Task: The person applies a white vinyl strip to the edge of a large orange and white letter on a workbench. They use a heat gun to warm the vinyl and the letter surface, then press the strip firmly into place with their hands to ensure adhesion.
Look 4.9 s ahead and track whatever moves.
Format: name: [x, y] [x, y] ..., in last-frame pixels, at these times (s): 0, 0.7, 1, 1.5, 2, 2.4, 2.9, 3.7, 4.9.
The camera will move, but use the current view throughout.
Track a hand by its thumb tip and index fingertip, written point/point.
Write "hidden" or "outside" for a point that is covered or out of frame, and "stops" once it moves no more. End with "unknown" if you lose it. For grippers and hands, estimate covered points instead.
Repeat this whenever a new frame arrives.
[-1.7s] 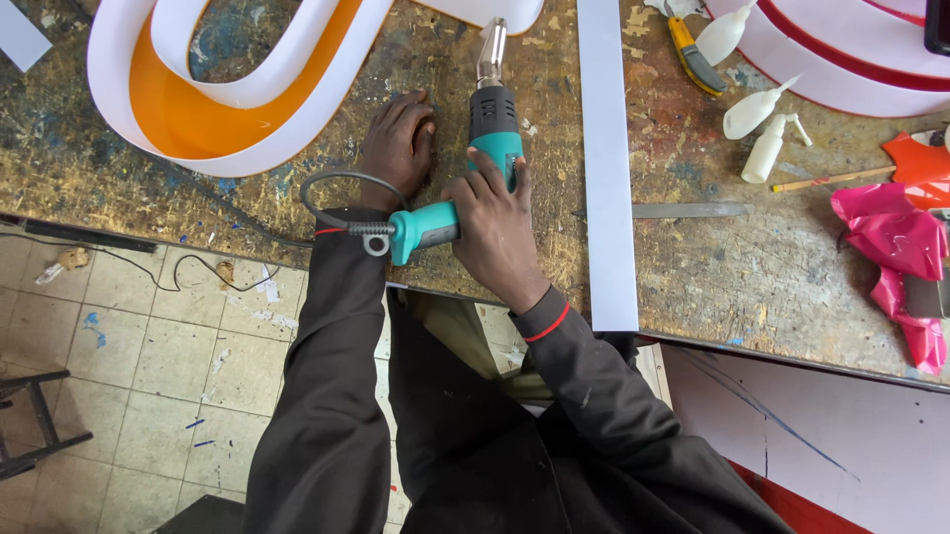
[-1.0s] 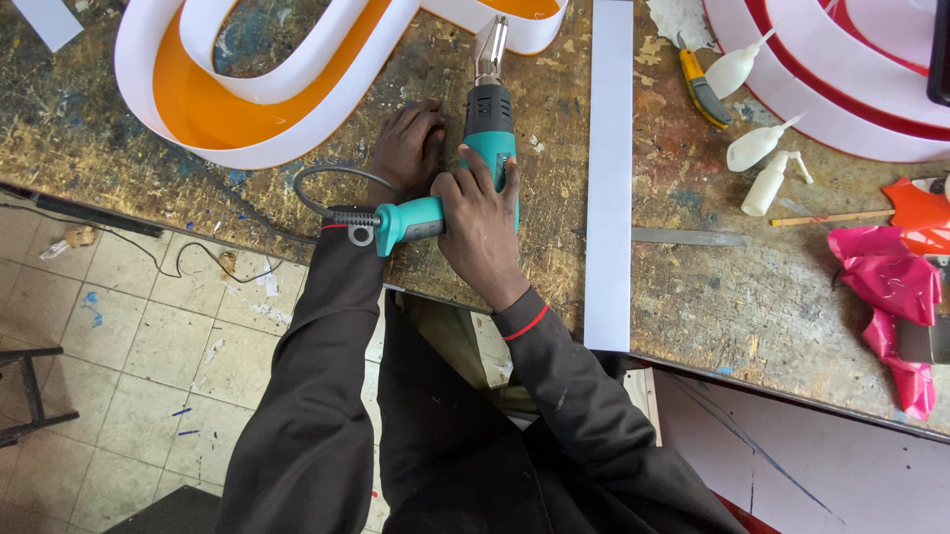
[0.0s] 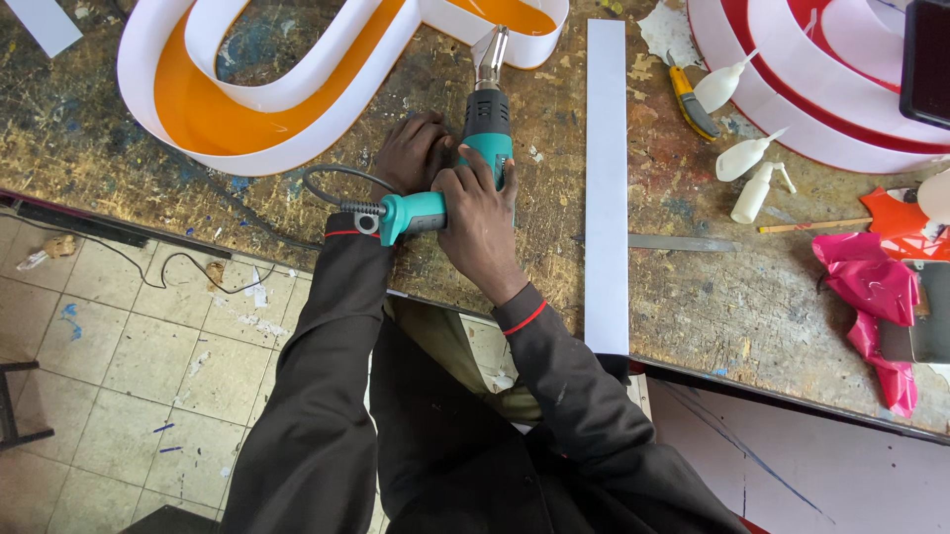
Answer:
teal heat gun: [485, 154] [495, 156] [496, 160] [500, 164] [498, 163] [497, 165] [533, 176] [565, 176] [553, 261]
large orange and white letter: [330, 71] [330, 71] [330, 71] [330, 71] [330, 71] [330, 71] [330, 71] [354, 53] [326, 44]
left hand: [448, 138]/[446, 134] [447, 138]/[444, 135] [447, 138]/[445, 133] [444, 137]/[444, 133] [445, 137]/[445, 133] [446, 136]/[445, 133] [444, 138]/[445, 133] [457, 57]/[469, 31] [435, 102]/[401, 133]
right hand: [457, 218]/[438, 195] [458, 212]/[447, 190] [457, 210]/[451, 191] [461, 217]/[454, 198] [462, 218]/[455, 200] [465, 222]/[456, 203] [502, 231]/[490, 209] [527, 235]/[529, 214] [531, 332]/[530, 320]

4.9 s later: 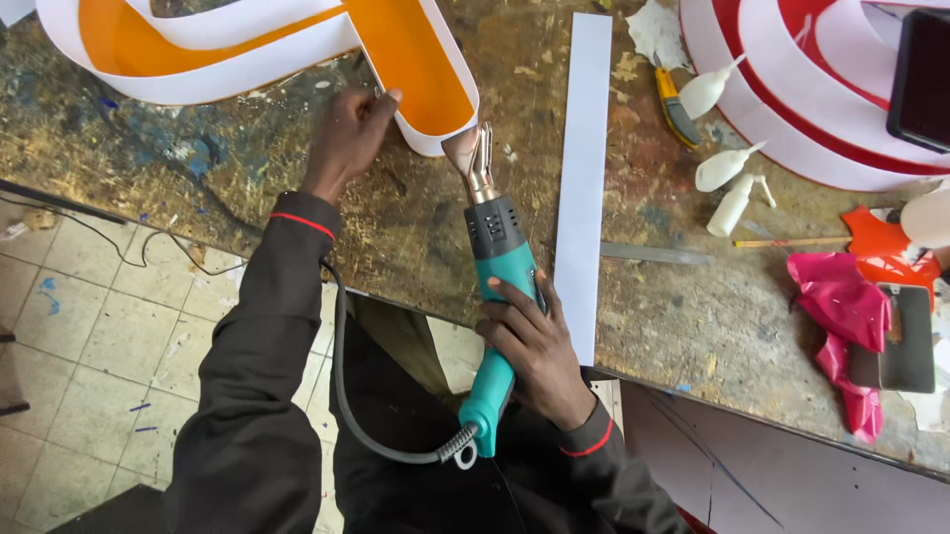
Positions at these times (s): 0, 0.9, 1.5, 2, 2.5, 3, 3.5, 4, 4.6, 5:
teal heat gun: [508, 277] [509, 288] [494, 298] [493, 292] [487, 294] [481, 288] [484, 286] [480, 286] [482, 285] [504, 278]
large orange and white letter: [282, 36] [287, 42] [285, 57] stops
left hand: [399, 102]/[363, 132] [397, 103]/[396, 134] [325, 115]/[306, 128] [317, 134]/[308, 121] [321, 135]/[316, 125] stops
right hand: [480, 351]/[480, 337] [482, 370]/[481, 347] [473, 370]/[471, 359] [479, 364]/[470, 353] [469, 363]/[465, 353] [467, 349]/[459, 345] [472, 352]/[463, 344] [466, 364]/[458, 344] [456, 371]/[461, 342] [478, 325]/[477, 322]

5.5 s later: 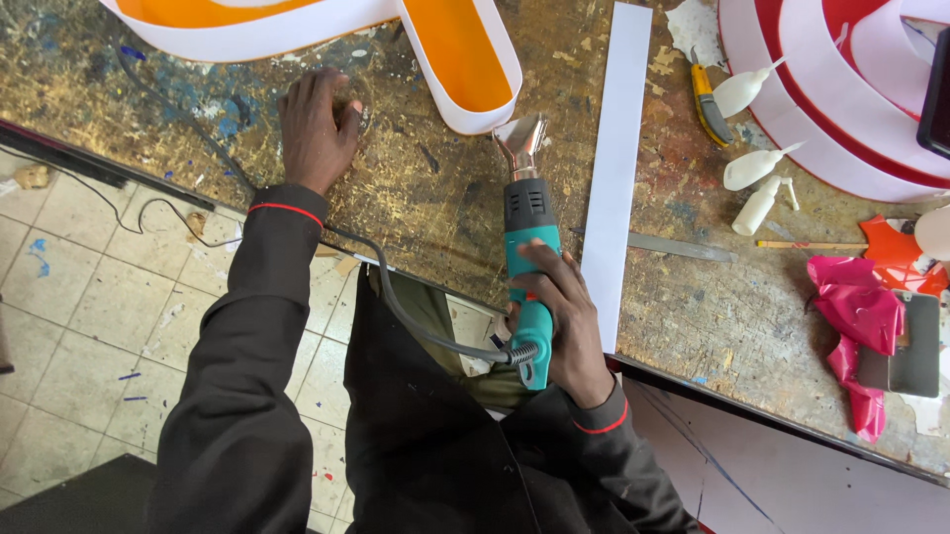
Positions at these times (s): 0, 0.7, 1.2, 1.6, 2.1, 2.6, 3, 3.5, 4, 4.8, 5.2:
teal heat gun: [531, 252] [556, 276] [679, 338] [686, 348] [619, 282] [583, 242] [590, 250] [594, 249] [599, 248] [548, 263] [550, 260]
large orange and white letter: [327, 15] [327, 15] [327, 15] [327, 15] [327, 15] [327, 15] [327, 15] [315, 14] stops
long white strip: [613, 177] [613, 177] [613, 177] [613, 177] [636, 154] [643, 179] stops
left hand: [354, 103]/[348, 87] [354, 120]/[351, 118] [374, 178]/[379, 133] [292, 71]/[296, 54] [292, 83]/[299, 84] [399, 114]/[394, 97] [464, 119]/[448, 86] [480, 114]/[464, 109] [489, 109]/[460, 119] [419, 78]/[435, 63] [427, 67]/[438, 62]
right hand: [509, 304]/[508, 288] [540, 328]/[567, 264] [664, 379]/[674, 350] [679, 391]/[694, 358] [617, 327]/[626, 289] [580, 301]/[576, 254] [582, 291]/[584, 260] [581, 289]/[590, 257] [584, 292]/[593, 259] [537, 313]/[542, 273] [539, 312]/[545, 272]

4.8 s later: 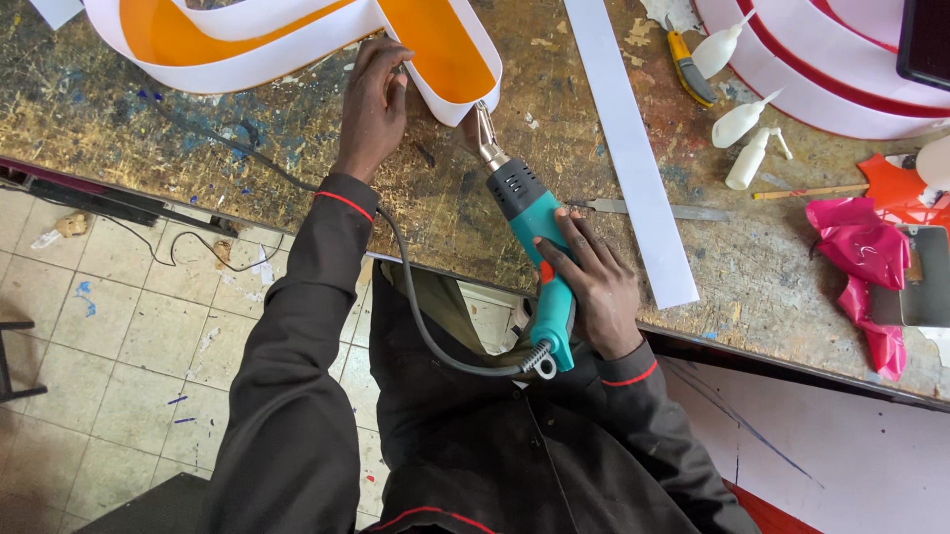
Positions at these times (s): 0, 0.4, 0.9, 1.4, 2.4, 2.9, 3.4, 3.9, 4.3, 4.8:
teal heat gun: [540, 228] [542, 226] [547, 223] [559, 219] [554, 229] [560, 224] [560, 217] [579, 215] stops
large orange and white letter: [294, 30] [298, 27] [307, 22] [324, 15] [311, 31] [313, 20] [307, 21] [338, 7] [349, 16] [332, 23]
left hand: [401, 72]/[414, 56] [409, 62]/[419, 57] [416, 52]/[416, 55] [440, 68]/[411, 95] [390, 69]/[397, 61] [419, 49]/[411, 28] [424, 51]/[409, 34] [408, 48]/[395, 60] [455, 40]/[439, 16] [456, 43]/[433, 19]
right hand: [536, 277]/[535, 239] [538, 277]/[538, 237] [543, 274]/[545, 235] [547, 272]/[554, 231] [546, 276]/[551, 238] [547, 274]/[555, 236] [549, 270]/[555, 229] [561, 270]/[575, 225] [564, 260]/[577, 218] [565, 256]/[577, 215]

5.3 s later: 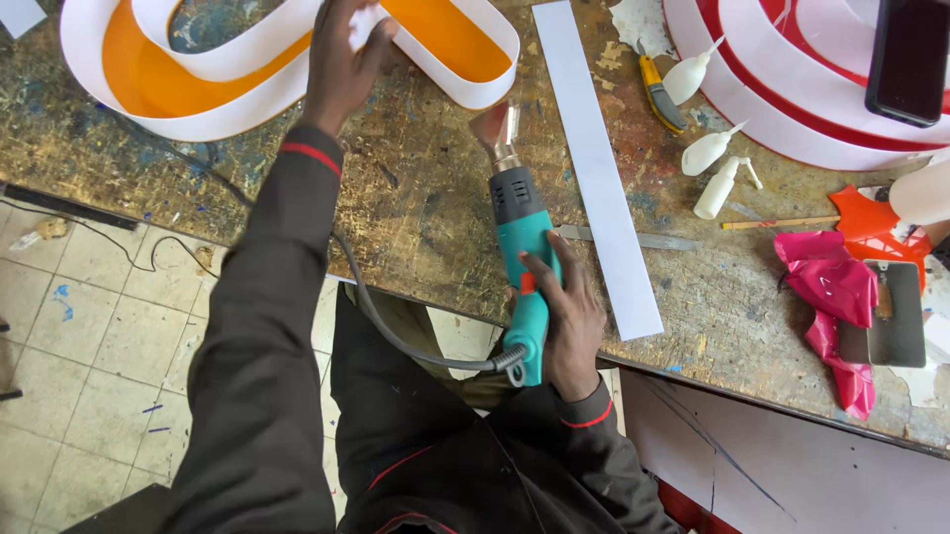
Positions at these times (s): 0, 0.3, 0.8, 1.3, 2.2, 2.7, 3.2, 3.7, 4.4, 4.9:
teal heat gun: [525, 245] [537, 245] [552, 246] [611, 120] stops
large orange and white letter: [284, 47] [281, 52] [281, 52] [281, 52] [271, 57] [325, 77] [326, 83] [323, 86] [321, 84] [327, 89]
right hand: [508, 289]/[520, 255] [509, 294]/[527, 278] [507, 280]/[539, 281] [578, 178]/[570, 148] [476, 114]/[470, 118] [464, 225]/[483, 153] [453, 222]/[478, 159] [448, 221]/[472, 169] [455, 221]/[427, 212] [460, 216]/[441, 215]

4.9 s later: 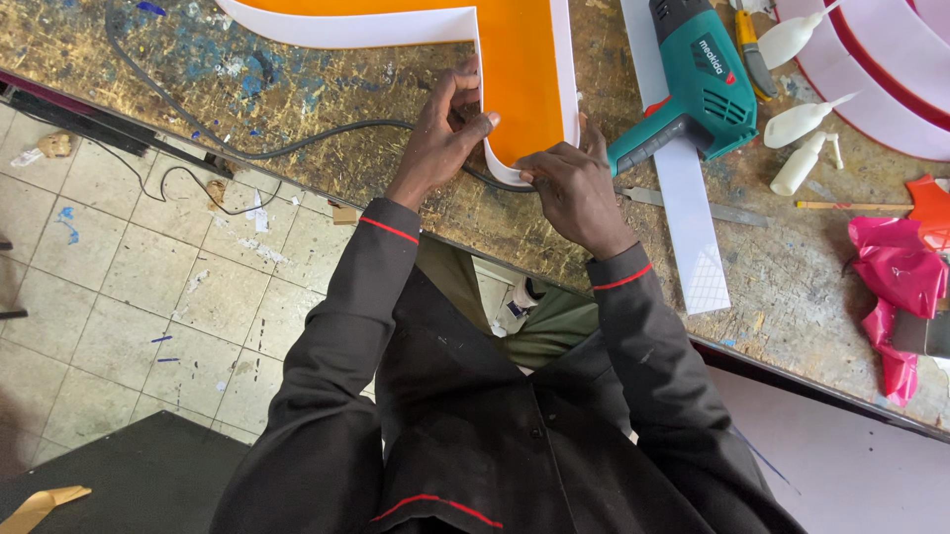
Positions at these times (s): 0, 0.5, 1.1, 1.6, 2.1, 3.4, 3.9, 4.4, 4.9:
left hand: [492, 122]/[484, 80] [493, 121]/[486, 78] [490, 113]/[482, 75] [490, 113]/[479, 62] [495, 113]/[482, 61] [495, 113]/[487, 76] [478, 92]/[485, 77] [485, 95]/[483, 78] [486, 92]/[483, 75]
right hand: [539, 170]/[518, 166] [528, 180]/[577, 86] [536, 176]/[576, 86] [503, 187]/[502, 148] [520, 176]/[499, 144] [523, 182]/[494, 149] [573, 143]/[586, 100] [566, 148]/[583, 99] [548, 166]/[580, 96]

